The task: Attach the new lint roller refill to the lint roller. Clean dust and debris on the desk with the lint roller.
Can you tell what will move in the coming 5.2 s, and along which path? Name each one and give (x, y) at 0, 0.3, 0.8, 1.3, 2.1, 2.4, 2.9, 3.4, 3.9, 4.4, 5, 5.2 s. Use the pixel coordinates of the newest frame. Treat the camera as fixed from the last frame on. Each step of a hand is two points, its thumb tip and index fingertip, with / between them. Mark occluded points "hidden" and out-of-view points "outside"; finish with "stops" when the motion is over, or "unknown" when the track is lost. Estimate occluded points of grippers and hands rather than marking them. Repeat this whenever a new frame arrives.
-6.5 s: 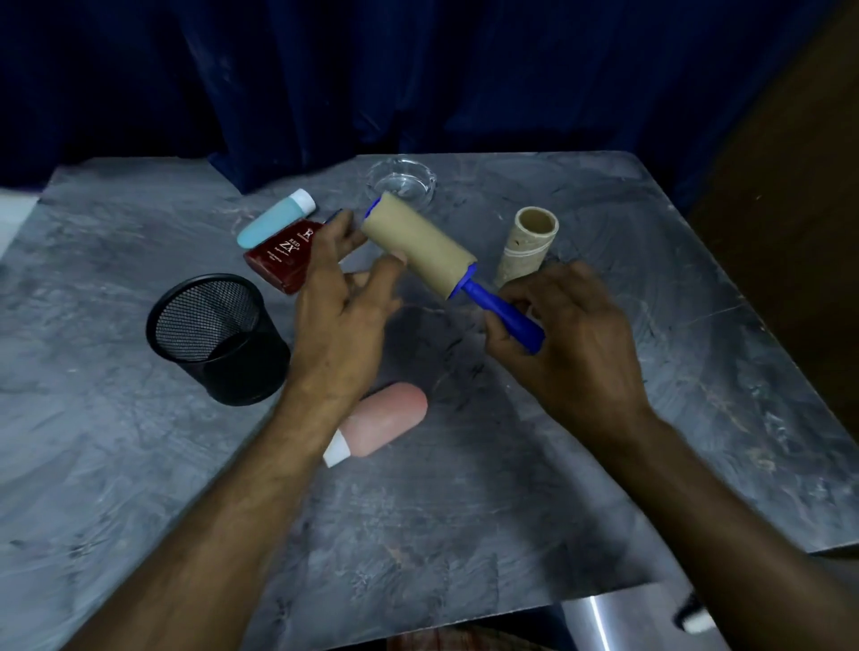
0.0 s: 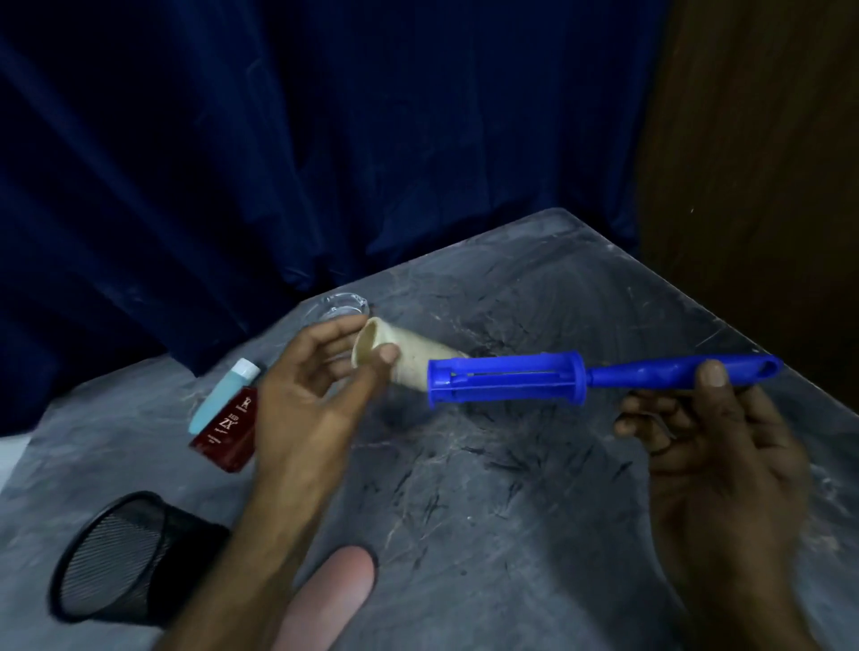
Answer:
blue lint roller handle: hidden hidden hidden hidden (332, 539) (380, 488) (431, 409) (418, 453) (403, 456) (457, 425) (611, 372) (652, 366)
cream new roller refill with white stripes: hidden hidden hidden hidden (135, 638) (267, 533) (364, 388) (377, 416) (372, 412) (427, 382) (584, 329) (626, 322)

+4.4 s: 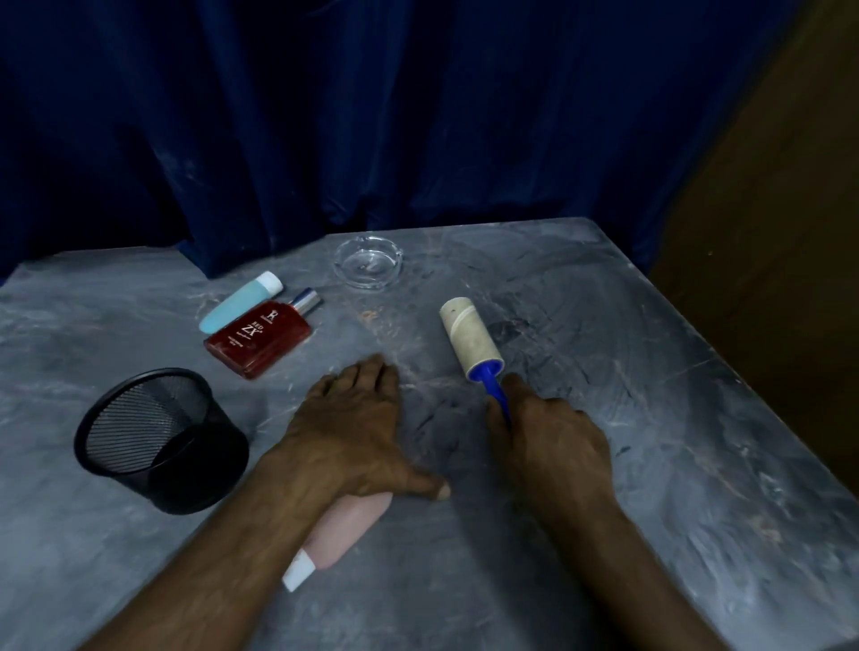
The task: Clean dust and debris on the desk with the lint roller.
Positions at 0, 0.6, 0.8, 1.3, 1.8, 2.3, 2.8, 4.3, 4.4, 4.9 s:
blue lint roller handle: (490, 383) (631, 368) (665, 372) (709, 376) (587, 360) (471, 375) (433, 386) (706, 359) (712, 361) (647, 349)
cream new roller refill with white stripes: (471, 337) (617, 326) (653, 330) (699, 335) (572, 319) (449, 333) (406, 343) (694, 321) (699, 322) (634, 311)
left hand: (451, 483)/(394, 350) (467, 485)/(396, 348) (461, 483)/(402, 348) (470, 486)/(395, 348) (455, 485)/(392, 350) (449, 484)/(393, 350) (446, 483)/(395, 351) (457, 487)/(395, 351) stops
right hand: (491, 390)/(501, 368) (629, 375)/(642, 373) (663, 377)/(675, 377) (704, 383)/(716, 391) (584, 369)/(596, 366) (470, 384)/(480, 366) (432, 397)/(443, 381) (699, 367)/(716, 384) (707, 367)/(723, 388) (640, 361)/(650, 370)

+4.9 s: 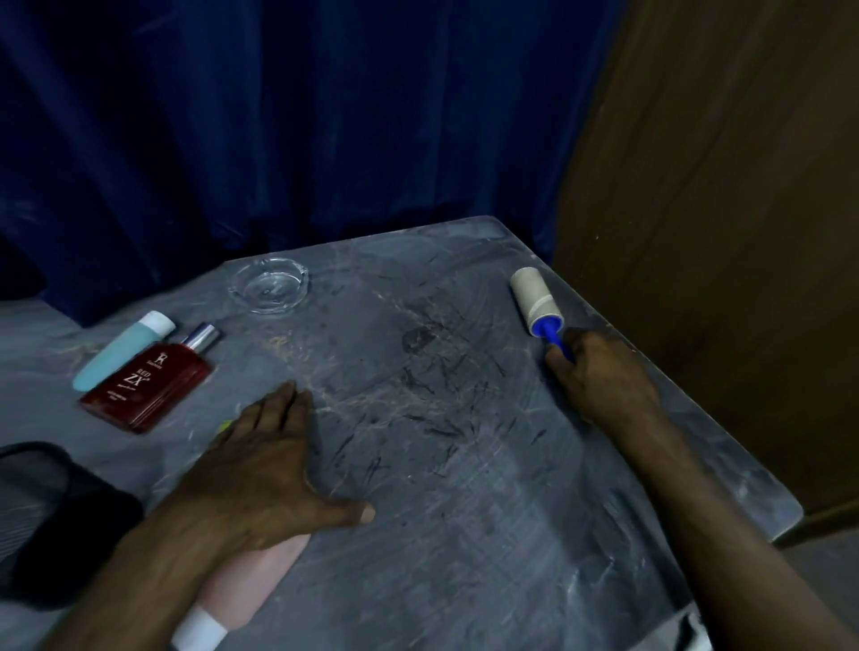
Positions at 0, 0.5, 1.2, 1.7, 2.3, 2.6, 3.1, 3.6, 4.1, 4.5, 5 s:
blue lint roller handle: (552, 334) (492, 341) (349, 394) (385, 375) (506, 335) (562, 330) (597, 331) (507, 333) (414, 351) (343, 377) (336, 381)
cream new roller refill with white stripes: (536, 301) (470, 307) (315, 354) (352, 338) (488, 303) (549, 299) (585, 301) (491, 298) (393, 315) (314, 341) (305, 345)
right hand: (546, 347)/(557, 354) (488, 357)/(500, 361) (345, 405)/(362, 399) (381, 385)/(396, 385) (500, 342)/(516, 359) (556, 337)/(570, 357) (590, 338)/(605, 351) (500, 341)/(511, 348) (412, 362)/(427, 359) (341, 389)/(360, 382) (332, 391)/(354, 386)

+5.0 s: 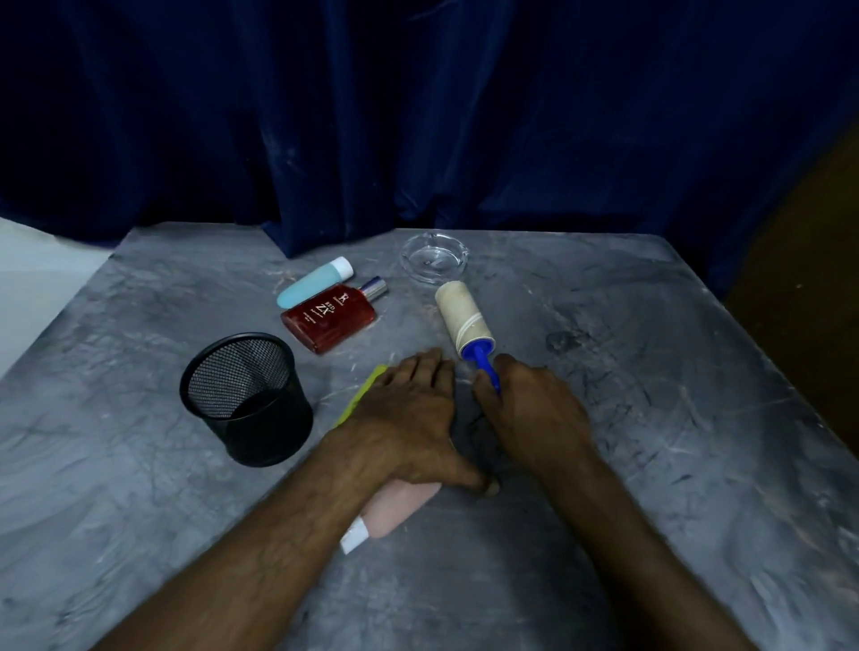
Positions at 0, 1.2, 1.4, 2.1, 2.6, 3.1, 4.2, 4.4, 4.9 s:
blue lint roller handle: (482, 358) (773, 414) (785, 419) (691, 391) (566, 382) (492, 390) (730, 395) (768, 406) (796, 412)
cream new roller refill with white stripes: (463, 318) (771, 373) (787, 379) (678, 348) (548, 335) (470, 343) (715, 351) (755, 360) (784, 369)
right hand: (479, 367)/(494, 369) (760, 422)/(765, 450) (775, 429)/(780, 460) (682, 403)/(688, 430) (562, 394)/(579, 416) (493, 405)/(506, 410) (726, 403)/(739, 442) (763, 414)/(769, 452) (784, 421)/(792, 456)

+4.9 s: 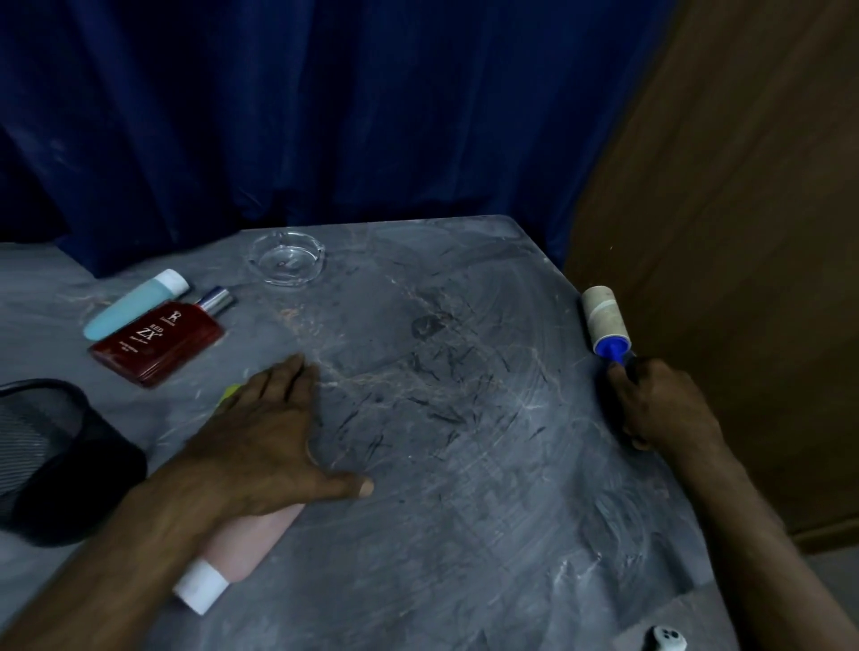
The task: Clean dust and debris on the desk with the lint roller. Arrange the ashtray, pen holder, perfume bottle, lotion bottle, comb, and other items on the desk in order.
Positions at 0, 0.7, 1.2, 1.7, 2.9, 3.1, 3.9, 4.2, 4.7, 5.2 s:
blue lint roller handle: (616, 354) (467, 350) (398, 362) (399, 361) (380, 373) (380, 373) (380, 373) (380, 373) (380, 373) hidden
cream new roller refill with white stripes: (605, 319) (451, 310) (380, 320) (383, 319) (361, 321) (361, 321) (361, 321) (361, 321) hidden hidden
clear glass ashtray: (286, 256) (286, 256) (286, 256) (286, 256) (286, 256) (286, 256) (284, 241) (169, 124) outside outside
left hand: (374, 480)/(311, 348) (374, 480)/(311, 348) (374, 481)/(312, 346) (373, 479)/(312, 348) (323, 330)/(286, 290) (264, 233)/(239, 225) (252, 242)/(249, 231) (129, 116)/(118, 112) outside outside
right hand: (609, 363)/(618, 391) (461, 359)/(478, 376) (394, 371)/(415, 378) (394, 367)/(431, 387) (372, 312)/(419, 345) (352, 255)/(367, 268) (316, 234)/(326, 229) (226, 114)/(236, 114) outside outside

